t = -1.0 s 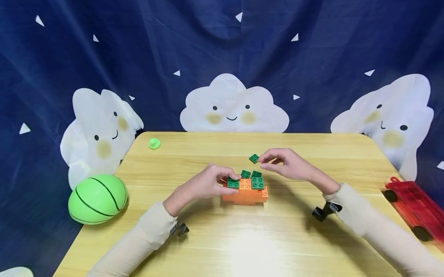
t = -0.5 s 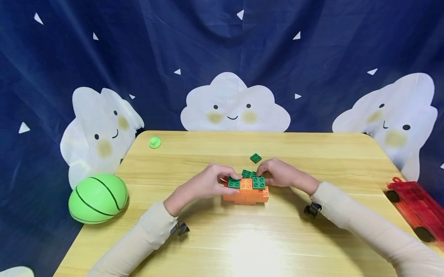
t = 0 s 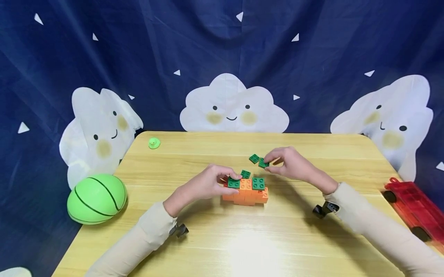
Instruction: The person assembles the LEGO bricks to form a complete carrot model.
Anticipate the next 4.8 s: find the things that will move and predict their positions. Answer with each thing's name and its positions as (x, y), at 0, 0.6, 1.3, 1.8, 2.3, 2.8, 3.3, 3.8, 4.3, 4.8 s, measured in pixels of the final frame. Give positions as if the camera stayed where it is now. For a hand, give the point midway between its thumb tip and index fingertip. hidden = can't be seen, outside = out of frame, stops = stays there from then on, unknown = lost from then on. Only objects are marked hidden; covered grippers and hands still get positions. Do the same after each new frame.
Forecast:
small green square brick: (264, 163) (247, 178) (247, 182) stops
small green square brick: (255, 158) (255, 158) (255, 158) (255, 158) (255, 158) (255, 158) (256, 159) (266, 163) (266, 181) (266, 182)
left hand: (237, 191) (240, 189) (239, 187) (243, 188) (242, 189) (241, 189) (246, 183) (249, 187) stops
right hand: (264, 168) (249, 186) (247, 188) (247, 189) (248, 190) (262, 162) (254, 164) (262, 168) (264, 188) (264, 191)

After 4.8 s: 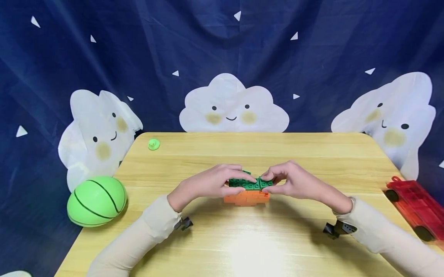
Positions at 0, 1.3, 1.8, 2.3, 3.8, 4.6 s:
orange and green brick carrot model: (246, 193) (245, 193) (245, 193) (245, 193) (245, 193) (249, 182)
small green square brick: (247, 185) (247, 185) (247, 185) (247, 185) (247, 185) (251, 164)
small green square brick: (266, 183) (264, 182) hidden hidden hidden (270, 162)
small green square brick: (247, 172) (232, 172) (226, 163) (228, 180) (228, 182) (233, 161)
left hand: (249, 188) (233, 175) (228, 165) (230, 185) (234, 187) (234, 181)
right hand: (264, 192) (258, 189) (243, 191) (243, 191) (242, 192) (263, 181)

